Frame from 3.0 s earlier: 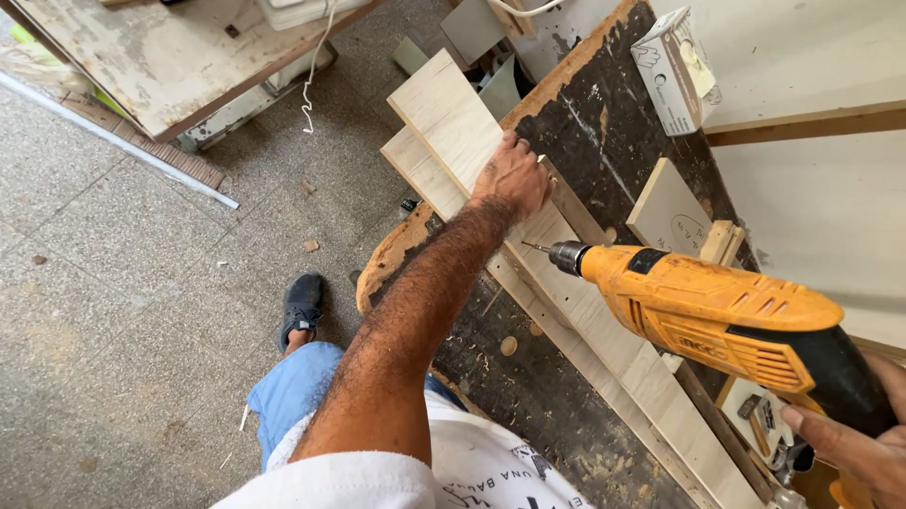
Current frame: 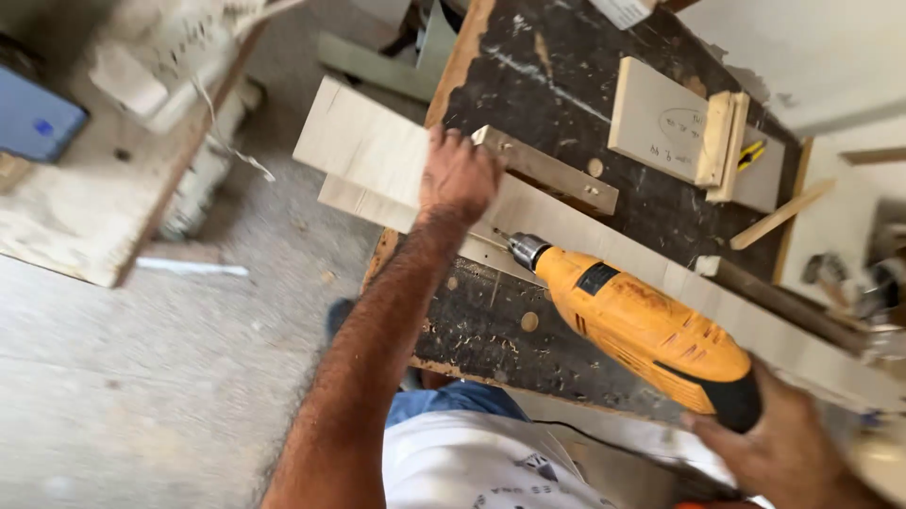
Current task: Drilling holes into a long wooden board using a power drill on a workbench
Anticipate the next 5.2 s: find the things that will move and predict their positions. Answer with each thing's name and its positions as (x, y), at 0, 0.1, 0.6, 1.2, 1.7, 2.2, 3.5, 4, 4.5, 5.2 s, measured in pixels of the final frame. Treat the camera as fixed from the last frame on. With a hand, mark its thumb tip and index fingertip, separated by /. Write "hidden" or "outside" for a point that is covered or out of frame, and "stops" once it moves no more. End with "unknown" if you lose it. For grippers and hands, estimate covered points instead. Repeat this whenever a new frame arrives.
orange power drill: (644, 325) (647, 347) (714, 491) outside (826, 452) (824, 426) (784, 465) (791, 486) (799, 508) (826, 477)
long pale board with attached battens: (623, 259) (623, 259) (623, 259) (623, 259) (664, 292) (672, 280) (716, 310) (692, 297) (661, 369) (668, 405)
left hand: (501, 158)/(476, 171) (500, 158)/(481, 173) (466, 213)/(504, 179) (688, 288)/(688, 248) (743, 332)/(728, 288) (739, 344)/(738, 301) (797, 361)/(776, 334) (770, 353)/(739, 306) (724, 387)/(713, 384) (713, 444)/(715, 420)
right hand: (685, 418)/(700, 355) (676, 440)/(684, 390) outside outside (841, 490)/(836, 487) (840, 451)/(858, 442) outside unknown

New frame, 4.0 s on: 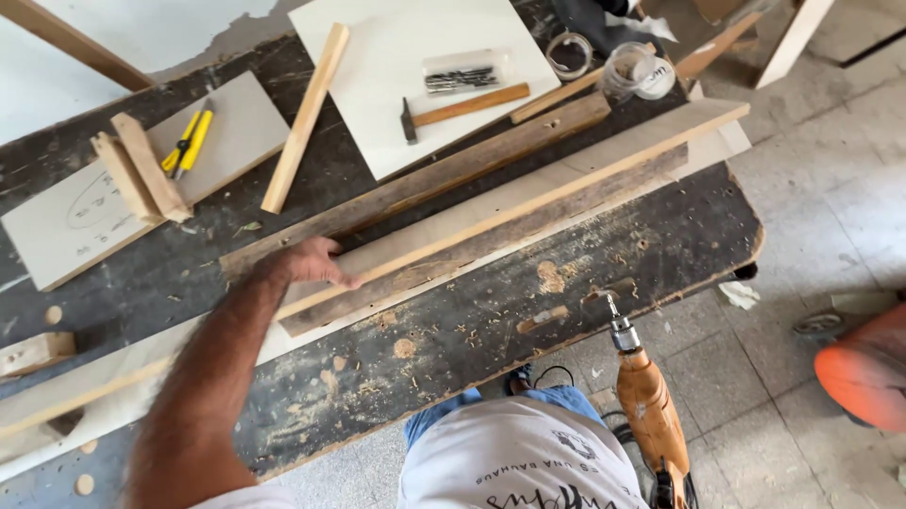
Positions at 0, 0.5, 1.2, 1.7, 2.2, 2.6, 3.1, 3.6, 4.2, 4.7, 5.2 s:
orange power drill: (677, 343) (688, 374) (639, 326) (638, 313) (649, 311) (646, 318) (658, 320) (668, 325) (652, 299) (626, 251) (585, 242)
long pale board with attached battens: (290, 293) (336, 376) (354, 413) (355, 420) stops
long pale plywood board: (297, 339) (297, 339) (297, 339) (297, 339) (297, 339) (297, 339) (308, 301) (297, 283) (319, 264) stops
left hand: (361, 290)/(336, 256) (392, 346)/(372, 356) (420, 421)/(401, 392) (433, 407)/(427, 408) (430, 339)/(425, 336) (396, 328)/(369, 269) (348, 325)/(332, 264) (330, 309)/(317, 242) (588, 304)/(567, 248) (625, 281)/(582, 247) (542, 255)/(526, 239)

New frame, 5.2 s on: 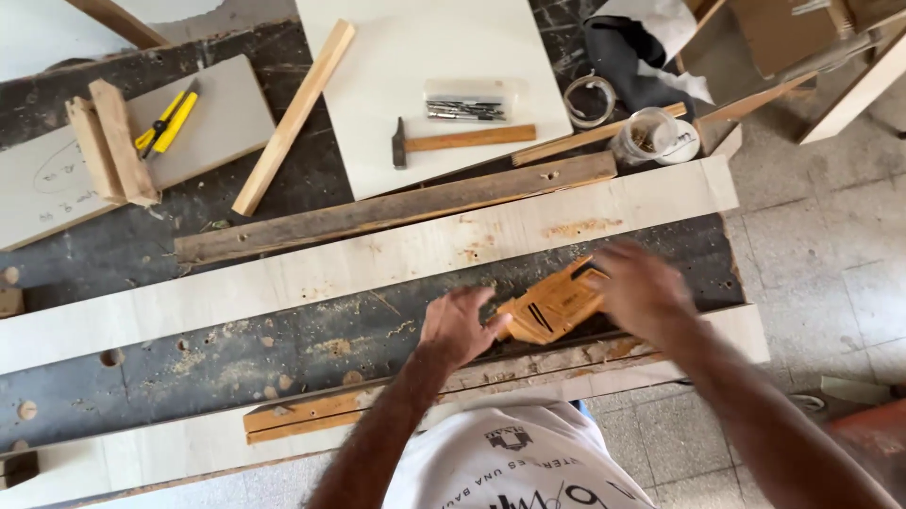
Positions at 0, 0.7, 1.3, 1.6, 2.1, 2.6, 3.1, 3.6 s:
long pale plywood board: (276, 283) (276, 283) (271, 285) (271, 291) (275, 298) (268, 319) (261, 309) (254, 303)
long weathered wooden batten: (401, 205) (401, 205) (401, 205) (401, 205) (401, 205) (388, 211) (411, 193) (458, 268)
left hand: (505, 318)/(495, 294) (338, 301)/(290, 253) (243, 332)/(225, 266) (240, 335)/(234, 278) (239, 339)/(214, 291) (264, 326)/(238, 308) (272, 320)/(248, 291) (265, 311)/(249, 281)
right hand: (590, 281)/(597, 273) (572, 259)/(583, 207) (662, 242)/(652, 175) (665, 248)/(651, 183) (643, 248)/(675, 195) (539, 204)/(533, 172) (504, 202)/(519, 153) (594, 266)/(595, 233)

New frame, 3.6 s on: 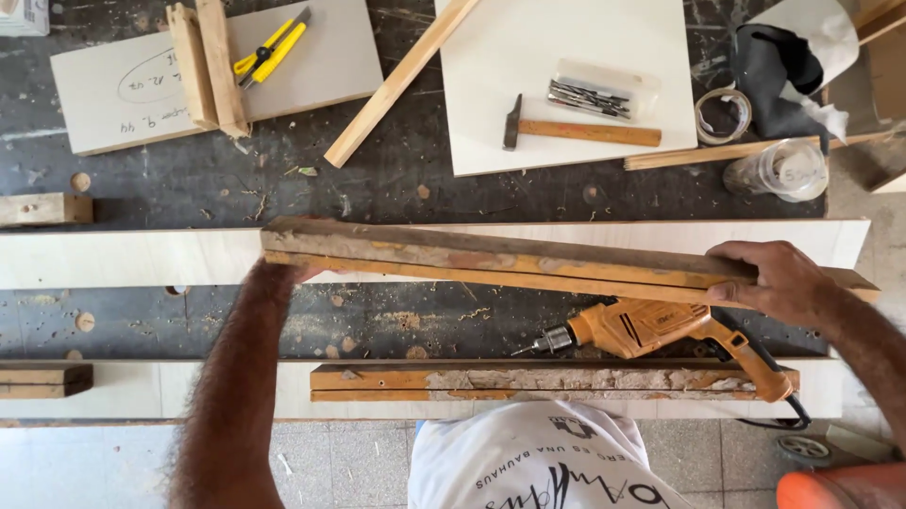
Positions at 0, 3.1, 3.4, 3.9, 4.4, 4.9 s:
long pale plywood board: (326, 254) (293, 254) stops
long weathered wooden batten: (566, 267) (369, 279) stops
short wooden block: (42, 209) outside outside outside outside outside
left hand: (346, 268)/(330, 233) outside outside outside outside (7, 291)/(30, 238)
right hand: (709, 293)/(709, 257) (401, 365)/(427, 333) (355, 355)/(364, 324) (350, 360)/(364, 326) (355, 365)/(369, 333) (415, 295)/(408, 224)

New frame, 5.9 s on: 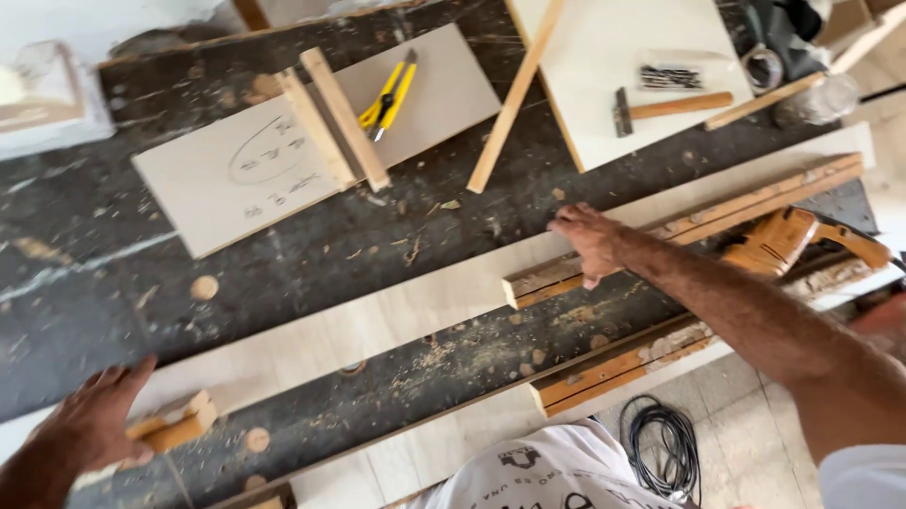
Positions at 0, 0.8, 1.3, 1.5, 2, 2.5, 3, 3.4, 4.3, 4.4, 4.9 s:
long pale plywood board: (439, 297) (444, 316) (438, 265) (435, 254) (444, 247) (442, 246) (496, 224) (515, 218) (528, 248) (516, 246) (529, 253)
long weathered wooden batten: (701, 226) (720, 225) (705, 190) (714, 191) (703, 203) (701, 204) (701, 204) (701, 204) (805, 176) (817, 169) (614, 269)
short wooden block: (149, 433) (146, 454) (149, 400) (172, 377) (183, 367) (181, 381) hidden hidden hidden hidden hidden
left hand: (146, 459)/(152, 355) (187, 474)/(133, 439) (161, 405)/(102, 392) (148, 382)/(109, 360) (195, 390)/(122, 344) (521, 270)/(507, 193) (536, 268)/(514, 199) (555, 257)/(540, 193) (541, 282)/(556, 220) (530, 276)/(551, 220) (557, 293)/(566, 220)
right hand: (588, 292)/(551, 226) (592, 307)/(578, 253) (555, 235)/(572, 212) (559, 248)/(576, 210) (551, 249)/(566, 200) (561, 251)/(575, 207) (594, 273)/(624, 223) (590, 284)/(618, 226) (626, 248)/(615, 244) (610, 245)/(600, 239) (622, 250)/(613, 245)

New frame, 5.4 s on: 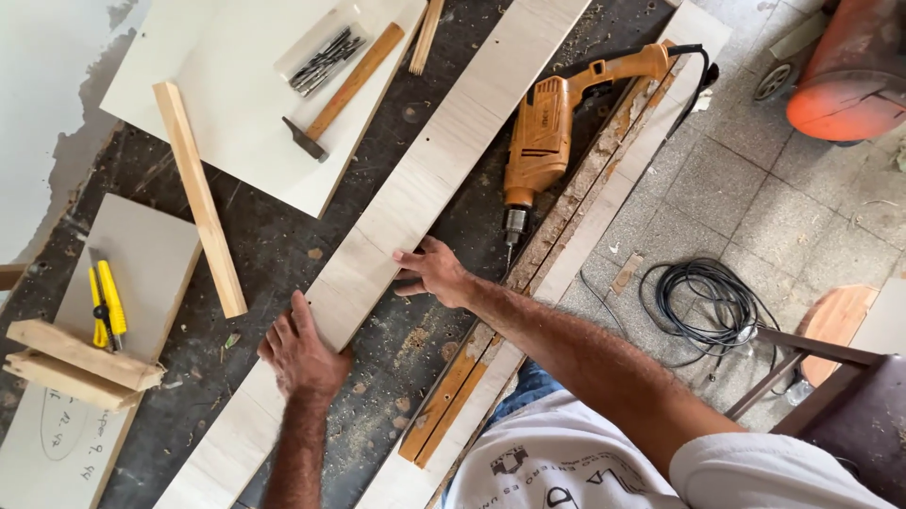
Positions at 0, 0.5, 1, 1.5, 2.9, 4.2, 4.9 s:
long pale board with attached battens: (396, 481) (396, 481) (396, 481) (396, 481) (418, 449) (415, 494) (463, 392)
long pale plywood board: (304, 339) (306, 345) (303, 344) (299, 362) stops
left hand: (346, 345)/(295, 293) (347, 348)/(296, 294) (354, 342)/(295, 292) (424, 384)/(384, 358) (441, 371)/(417, 362) (407, 428)/(376, 413) (426, 260)/(347, 219)
right hand: (390, 250)/(403, 242) (390, 251)/(401, 243) (412, 284)/(421, 251) (626, 115)/(593, 84) (659, 95)/(655, 94) (612, 126)/(571, 94) (530, 112)/(459, 72)

